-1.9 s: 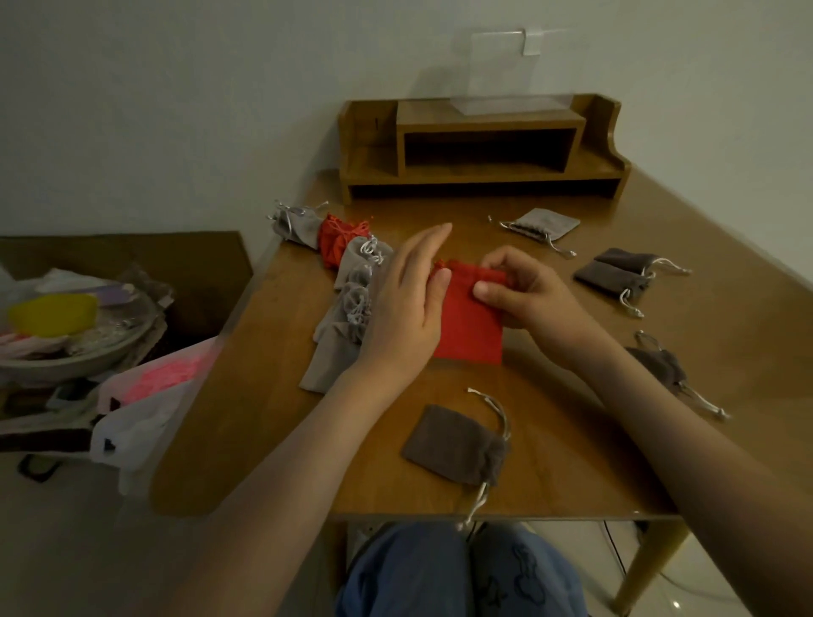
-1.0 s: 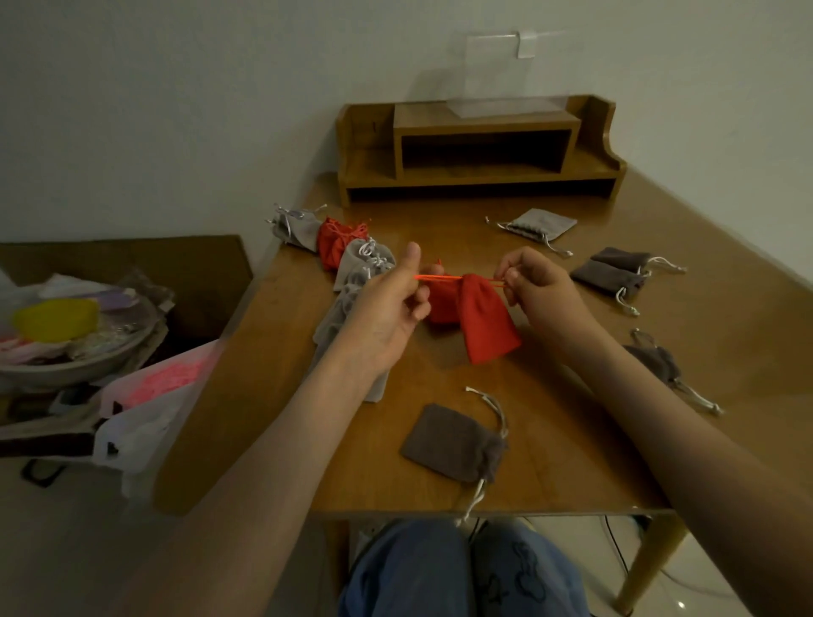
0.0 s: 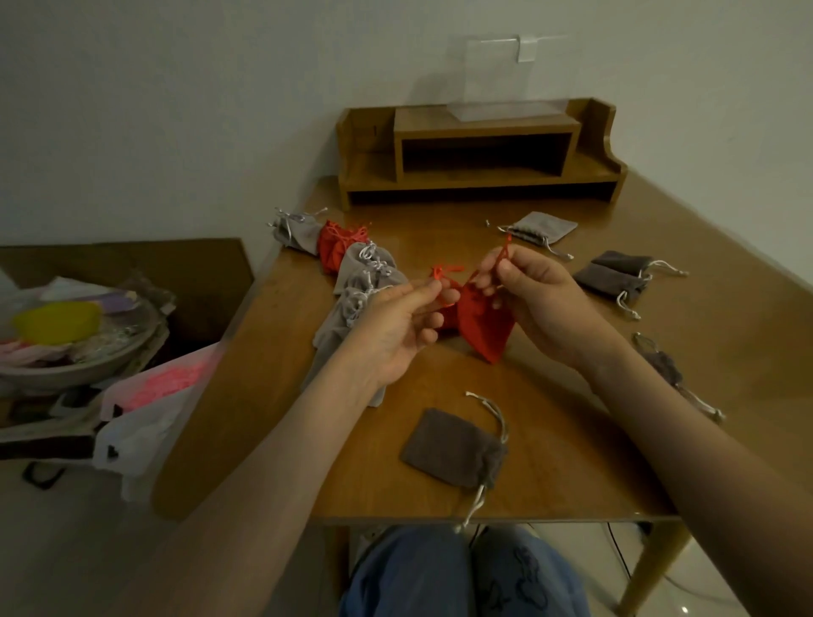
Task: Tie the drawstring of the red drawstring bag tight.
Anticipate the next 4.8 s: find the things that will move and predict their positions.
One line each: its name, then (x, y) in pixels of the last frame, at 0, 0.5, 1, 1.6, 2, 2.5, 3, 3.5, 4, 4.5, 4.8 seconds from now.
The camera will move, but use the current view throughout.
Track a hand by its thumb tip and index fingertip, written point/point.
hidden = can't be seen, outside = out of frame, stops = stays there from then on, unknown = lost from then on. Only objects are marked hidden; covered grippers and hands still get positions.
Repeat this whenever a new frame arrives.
red drawstring bag: (484, 322) (477, 376) (474, 372) (477, 373) (480, 366) (474, 369) (460, 363) (448, 369) (485, 320) (463, 324) (477, 349)
left hand: (442, 287)/(451, 286) (452, 303)/(468, 317) (455, 287)/(464, 319) (440, 284)/(456, 308) (446, 287)/(457, 306) (460, 282)/(466, 296) (445, 307)/(448, 303) (443, 300)/(444, 301) (432, 276)/(426, 285) (451, 279)/(438, 296) (450, 275)/(443, 279)
right hand: (493, 263)/(477, 269) (459, 296)/(460, 269) (449, 304)/(448, 279) (460, 298)/(463, 293) (451, 298)/(463, 260) (465, 305)/(466, 267) (452, 315)/(459, 291) (456, 309)/(450, 318) (505, 261)/(499, 276) (489, 270)/(467, 267) (448, 305)/(444, 311)

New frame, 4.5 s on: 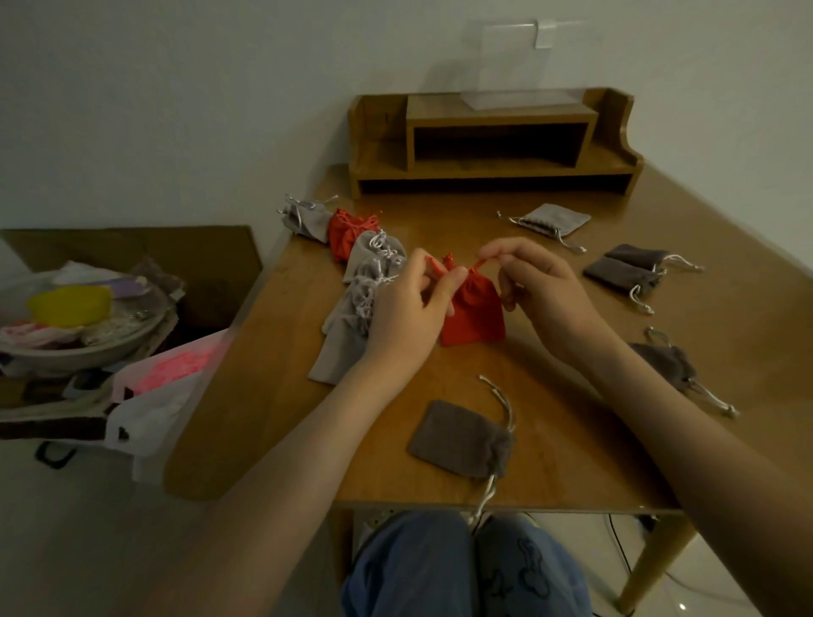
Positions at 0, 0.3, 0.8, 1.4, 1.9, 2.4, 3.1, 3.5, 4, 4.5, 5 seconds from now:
red drawstring bag: (474, 313) (488, 339) (468, 331) (461, 326) (455, 316) (472, 341) (468, 330) (467, 349) (475, 357) (486, 353) (478, 341)
left hand: (463, 268)/(450, 284) (462, 264)/(455, 268) (458, 268)/(461, 283) (459, 269)/(471, 278) (456, 258)/(466, 259) (455, 269)/(468, 272) (442, 272)/(454, 278) (455, 282)/(464, 286) (471, 290)/(474, 289) (460, 282)/(468, 299) (461, 278)/(479, 287)
right hand: (502, 260)/(480, 256) (460, 294)/(455, 300) (471, 275)/(472, 280) (471, 286)/(451, 254) (483, 279)/(464, 275) (489, 262)/(496, 293) (469, 290)/(458, 288) (466, 293)/(463, 280) (469, 288)/(466, 284) (466, 297)/(463, 275) (472, 287)/(469, 282)

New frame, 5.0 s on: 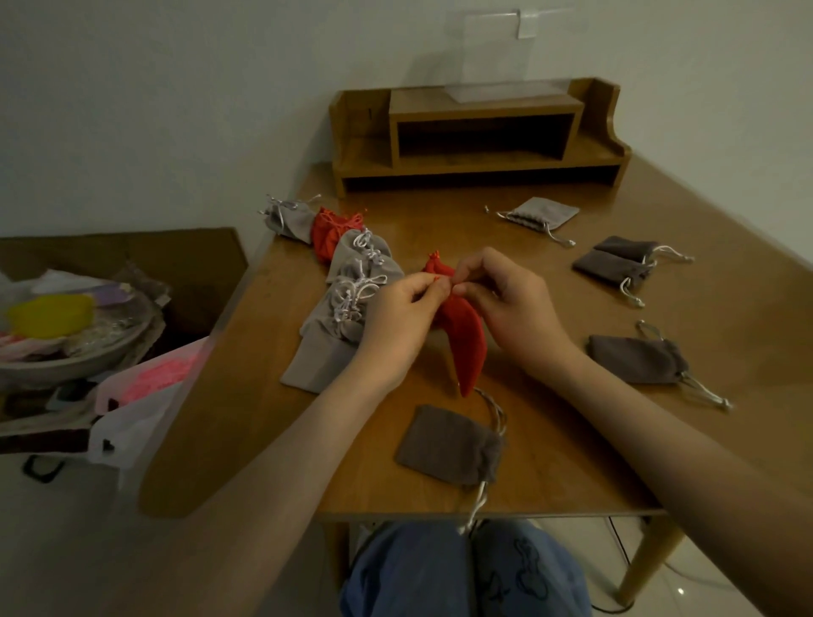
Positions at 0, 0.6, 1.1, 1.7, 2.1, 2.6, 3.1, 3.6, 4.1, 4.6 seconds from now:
red drawstring bag: (466, 341) (454, 353) (474, 342) (463, 353) (442, 339) (446, 347) (438, 338) (455, 329) (443, 308) (441, 333)
left hand: (446, 276)/(465, 286) (449, 278)/(455, 289) (453, 276)/(468, 281) (443, 309)/(444, 308) (439, 292)/(440, 290) (444, 289)/(443, 293) (442, 277)/(435, 277) (426, 280)/(430, 285) (422, 277)/(410, 278) (481, 245)/(472, 252)
right hand: (459, 286)/(455, 280) (445, 303)/(436, 310) (450, 296)/(436, 305) (447, 306)/(444, 317) (450, 291)/(445, 307) (453, 290)/(446, 302) (452, 285)/(449, 294) (462, 278)/(462, 286) (450, 293)/(451, 274) (483, 276)/(475, 273)

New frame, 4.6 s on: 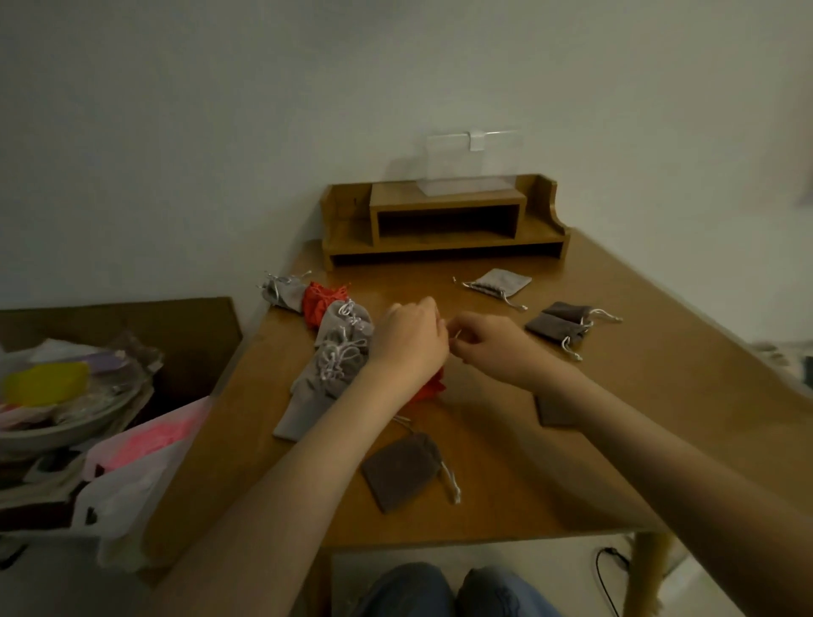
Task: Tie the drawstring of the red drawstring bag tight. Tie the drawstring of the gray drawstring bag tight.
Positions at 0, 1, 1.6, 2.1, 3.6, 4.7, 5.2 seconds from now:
light gray drawstring bag: (500, 282) (480, 290) (406, 357) (418, 354) (445, 371) (422, 378) (427, 375)
left hand: (442, 312)/(436, 318) (473, 293)/(468, 275) (395, 293)/(379, 335) (369, 283)/(378, 317) (420, 299)/(438, 307) (412, 305)/(423, 307) (420, 317)/(428, 312)
right hand: (446, 337)/(439, 334) (483, 277)/(478, 284) (431, 328)/(422, 341) (468, 325)/(460, 341) (420, 311)/(414, 296) (421, 327)/(418, 315) (428, 323)/(423, 310)

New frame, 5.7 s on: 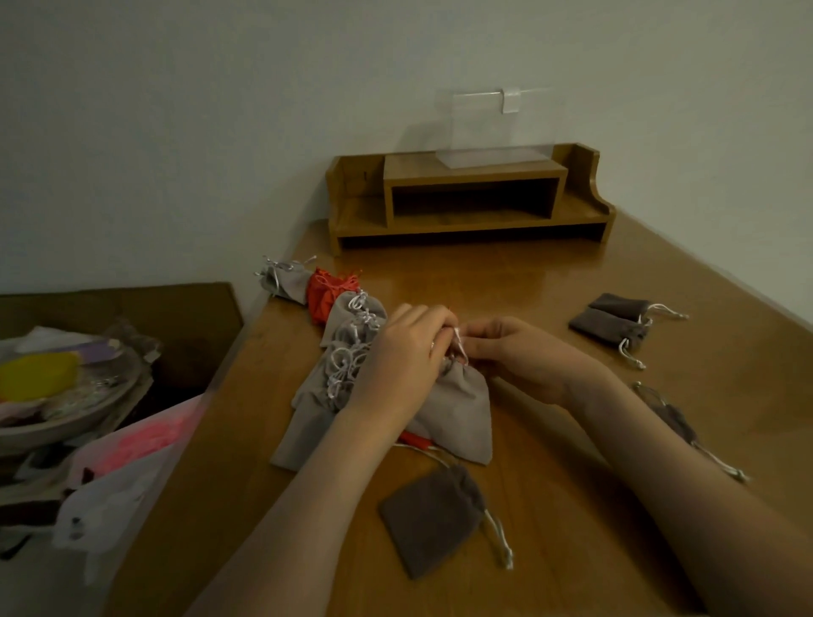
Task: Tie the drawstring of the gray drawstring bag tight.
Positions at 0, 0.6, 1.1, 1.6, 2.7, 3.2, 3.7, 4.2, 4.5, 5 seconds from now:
light gray drawstring bag: (456, 412) (469, 364) (478, 389) (469, 384) (475, 395) (473, 394) (462, 389) (481, 391) (471, 400) (467, 388)
left hand: (444, 328)/(450, 329) (430, 325)/(433, 345) (444, 312)/(445, 312) (451, 319)/(459, 335) (450, 336)/(457, 343) (425, 305)/(435, 315) (427, 315)/(436, 305) (464, 310)/(474, 330) (464, 330)/(477, 329) (431, 299)/(437, 314)
right hand: (452, 344)/(440, 355) (510, 296)/(489, 280) (443, 335)/(443, 346) (455, 313)/(447, 318) (452, 318)/(447, 322) (452, 322)/(441, 323) (451, 312)/(446, 322) (450, 314)/(444, 319) (453, 316)/(445, 319) (458, 307)/(452, 320)

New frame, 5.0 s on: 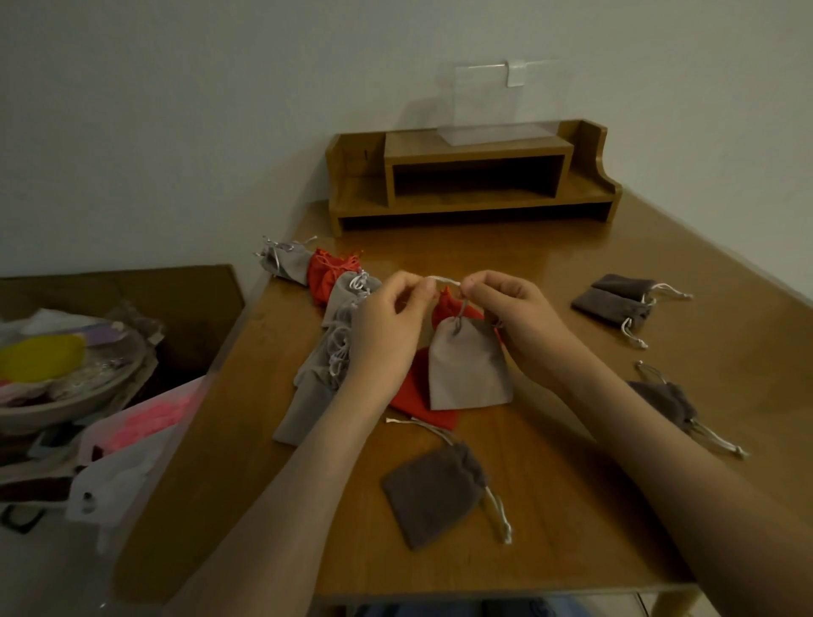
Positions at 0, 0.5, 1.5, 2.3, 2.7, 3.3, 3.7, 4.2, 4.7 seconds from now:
light gray drawstring bag: (467, 366) (481, 375) (450, 347) (448, 368) (456, 374) (466, 379) (458, 383) (459, 376) (451, 376)
left hand: (432, 278)/(438, 293) (451, 312)/(457, 326) (437, 283)/(458, 292) (443, 291)/(464, 305) (451, 305)/(462, 321) (464, 306)/(477, 306) (455, 306)/(467, 328) (441, 297)/(464, 318) (446, 302)/(458, 313)
right hand: (459, 285)/(454, 298) (452, 289)/(450, 301) (452, 286)/(458, 286) (455, 299)/(461, 326) (467, 294)/(468, 315) (453, 308)/(445, 307) (451, 311)/(448, 312) (451, 301)/(448, 280) (453, 298)/(449, 292)

